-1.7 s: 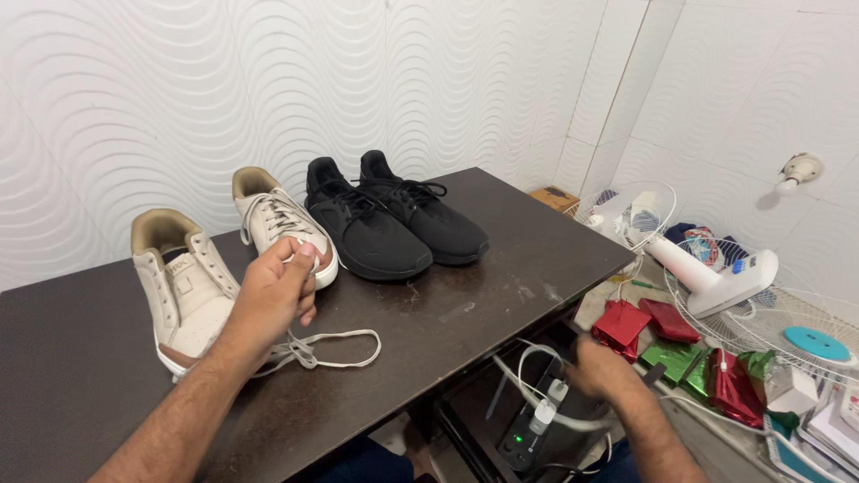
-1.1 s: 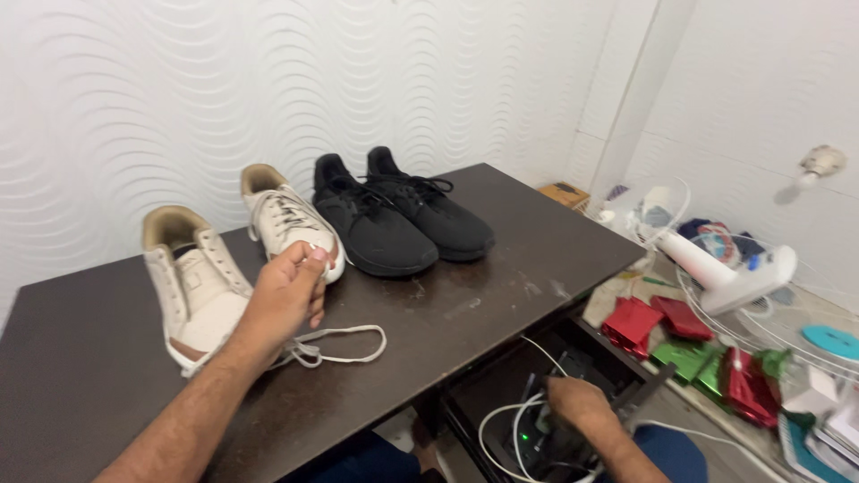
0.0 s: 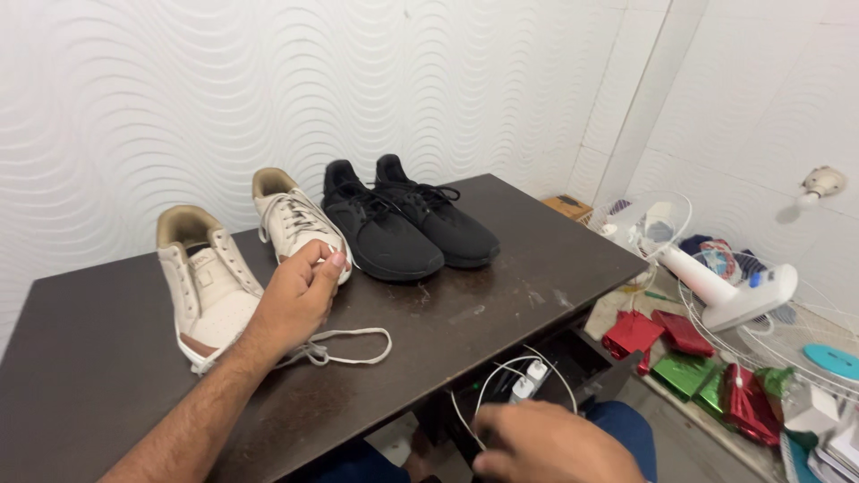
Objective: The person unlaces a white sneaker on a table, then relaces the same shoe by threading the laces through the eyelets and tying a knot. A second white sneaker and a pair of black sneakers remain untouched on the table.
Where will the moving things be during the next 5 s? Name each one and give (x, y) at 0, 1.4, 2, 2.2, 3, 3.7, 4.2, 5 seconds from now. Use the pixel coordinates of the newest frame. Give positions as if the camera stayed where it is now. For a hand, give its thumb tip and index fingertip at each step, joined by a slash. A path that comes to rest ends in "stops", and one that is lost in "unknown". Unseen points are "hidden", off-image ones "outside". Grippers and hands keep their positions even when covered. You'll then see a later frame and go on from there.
loose white shoelace: (319, 349) (308, 334) (309, 224) (327, 285) (435, 299) (435, 303) stops
left hand: (338, 260)/(342, 278) (312, 277)/(314, 274) (63, 213)/(84, 223) (161, 224)/(169, 232) (290, 270)/(283, 238) (310, 276)/(316, 291) (310, 250)/(319, 280) (277, 249)/(280, 263)
right hand: (491, 468)/(486, 436) (314, 287)/(312, 282) (435, 199)/(425, 201) (412, 238)/(425, 219) (316, 279)/(316, 275) (319, 275)/(326, 287) (320, 281)/(324, 288) (330, 273)/(336, 296)

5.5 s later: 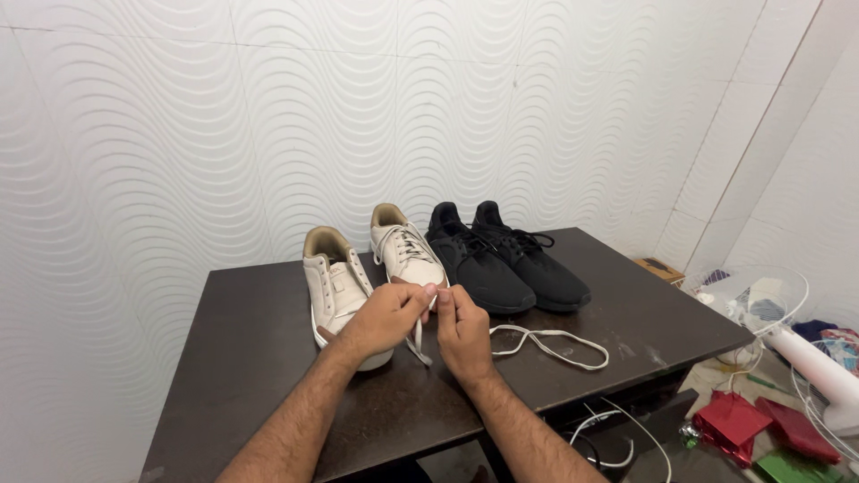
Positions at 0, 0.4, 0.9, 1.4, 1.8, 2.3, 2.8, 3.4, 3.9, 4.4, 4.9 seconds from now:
loose white shoelace: (526, 335) (525, 344) (519, 349) (512, 348) (509, 348) (508, 347) (507, 346) (502, 347) (511, 346) stops
left hand: (435, 288)/(427, 320) (390, 249)/(395, 276) (362, 236)/(388, 240) (376, 242)/(398, 246) (392, 254)/(413, 255) (399, 263)/(413, 259) (378, 253)/(386, 247) (355, 248)/(359, 236) (394, 253)/(383, 238) (442, 288)/(428, 311) (419, 274)/(416, 316)
right hand: (443, 293)/(438, 307) (437, 295)/(435, 310) (424, 301)/(426, 318) (405, 319)/(407, 305) (407, 312)/(406, 314) (398, 322)/(408, 321) (395, 326)/(399, 320) (391, 321)/(397, 325) (414, 312)/(416, 316) (418, 333)/(412, 324) (424, 303)/(423, 296)

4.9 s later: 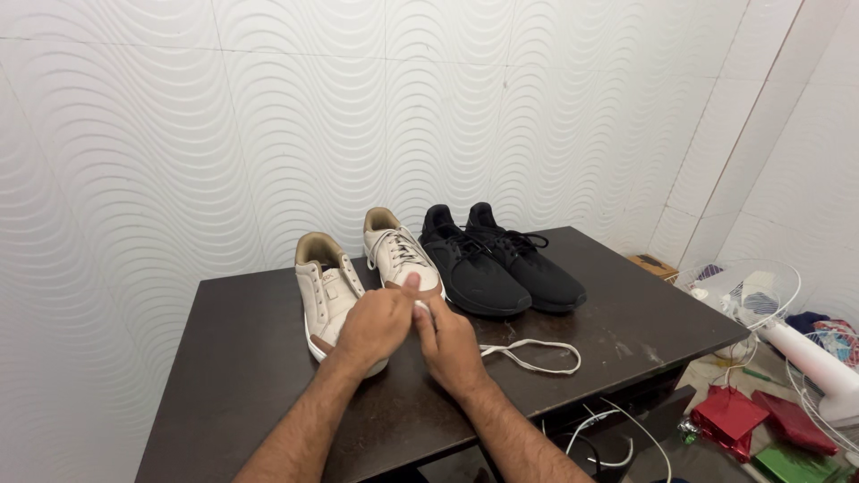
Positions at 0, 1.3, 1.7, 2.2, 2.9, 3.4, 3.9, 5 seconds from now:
loose white shoelace: (510, 349) (400, 306) (382, 308) (375, 312) (377, 314) (423, 313) (445, 306) (448, 290)
left hand: (413, 279)/(411, 322) (369, 257)/(396, 274) (374, 253)/(380, 265) (351, 247)/(361, 285) (337, 236)/(352, 262) (439, 298)/(437, 292) (449, 291)/(451, 283) (441, 294)/(445, 319)
right hand: (419, 309)/(418, 301) (401, 321)/(401, 313) (389, 329)/(403, 334) (387, 331)/(395, 320) (385, 332)/(399, 338) (421, 337)/(430, 335) (450, 328)/(467, 325) (456, 288)/(466, 306)

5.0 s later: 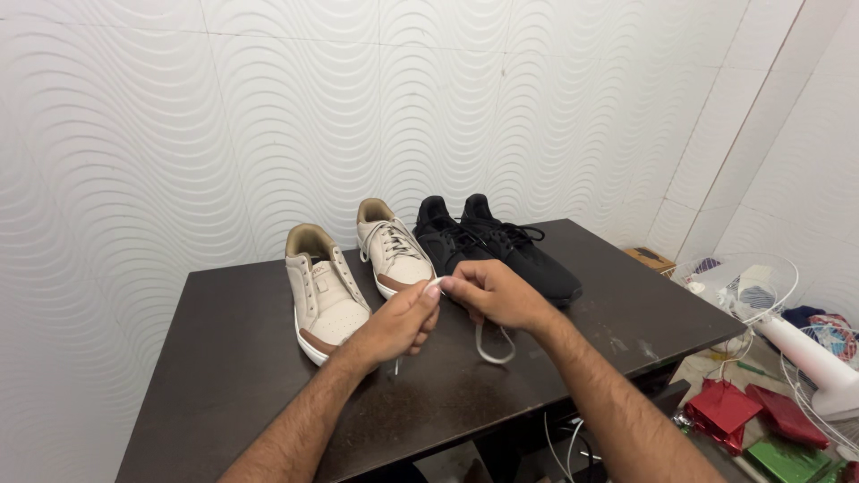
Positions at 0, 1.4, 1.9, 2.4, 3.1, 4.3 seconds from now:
loose white shoelace: (439, 284) (380, 303) (375, 313) (372, 304) (401, 313) (436, 298)
left hand: (432, 288)/(436, 313) (353, 253)/(375, 260) (339, 247)/(364, 268) (357, 245)/(372, 285) (405, 261)/(416, 284) (445, 289)/(422, 310)
right hand: (447, 282)/(458, 301) (400, 330)/(406, 301) (388, 348)/(398, 347) (383, 354)/(393, 356) (412, 338)/(409, 324) (423, 325)/(425, 331)

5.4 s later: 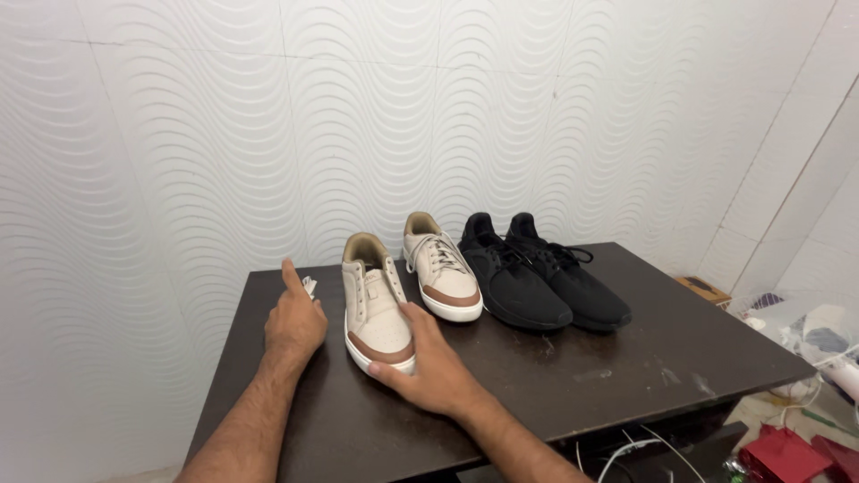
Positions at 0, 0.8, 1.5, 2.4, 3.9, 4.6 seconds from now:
loose white shoelace: (309, 287) (316, 297) (300, 295) (300, 307) stops
unlaced white sneaker with brown trim: (376, 303) (366, 301) (344, 299) (350, 302) (348, 298) (345, 291)
laced white sneaker with brown trim: (442, 267) (442, 267) (442, 267) (442, 267) (442, 286) (440, 345)
left hand: (319, 303)/(280, 261) (320, 314)/(294, 300) (309, 307)/(300, 294) (340, 274)/(322, 248) (402, 311)/(390, 291) (416, 294)/(418, 280)
right hand: (373, 368)/(404, 302) (362, 374)/(392, 302) (341, 375)/(373, 301) (342, 375)/(373, 299) (448, 357)/(454, 311) (450, 336)/(463, 307)

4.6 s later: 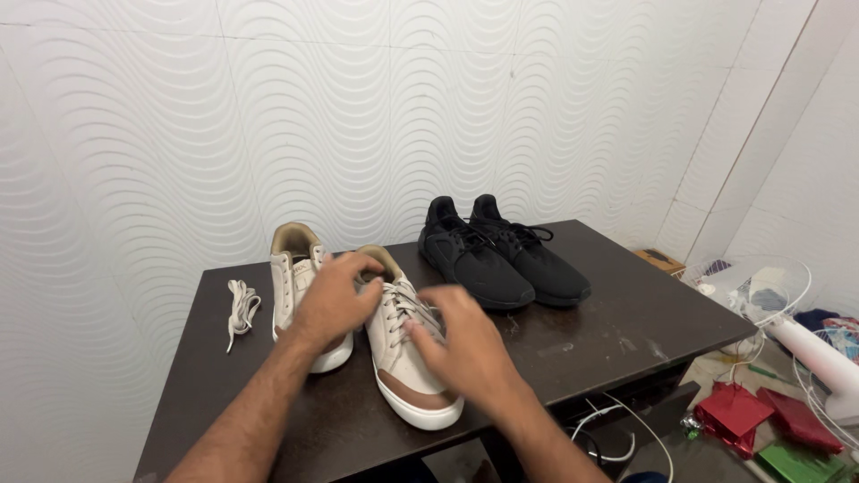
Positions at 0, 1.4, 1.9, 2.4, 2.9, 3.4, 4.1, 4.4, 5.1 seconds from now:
left hand: (377, 286)/(379, 271) (378, 291)/(383, 275) (397, 300)/(396, 280) stops
right hand: (410, 325)/(423, 295) (432, 291)/(428, 282) (406, 298)/(412, 292) (425, 284)/(425, 280) (404, 301)/(418, 293) (409, 285)/(416, 286) (424, 282)/(421, 274) (430, 279)/(431, 276) (414, 287)/(421, 287)

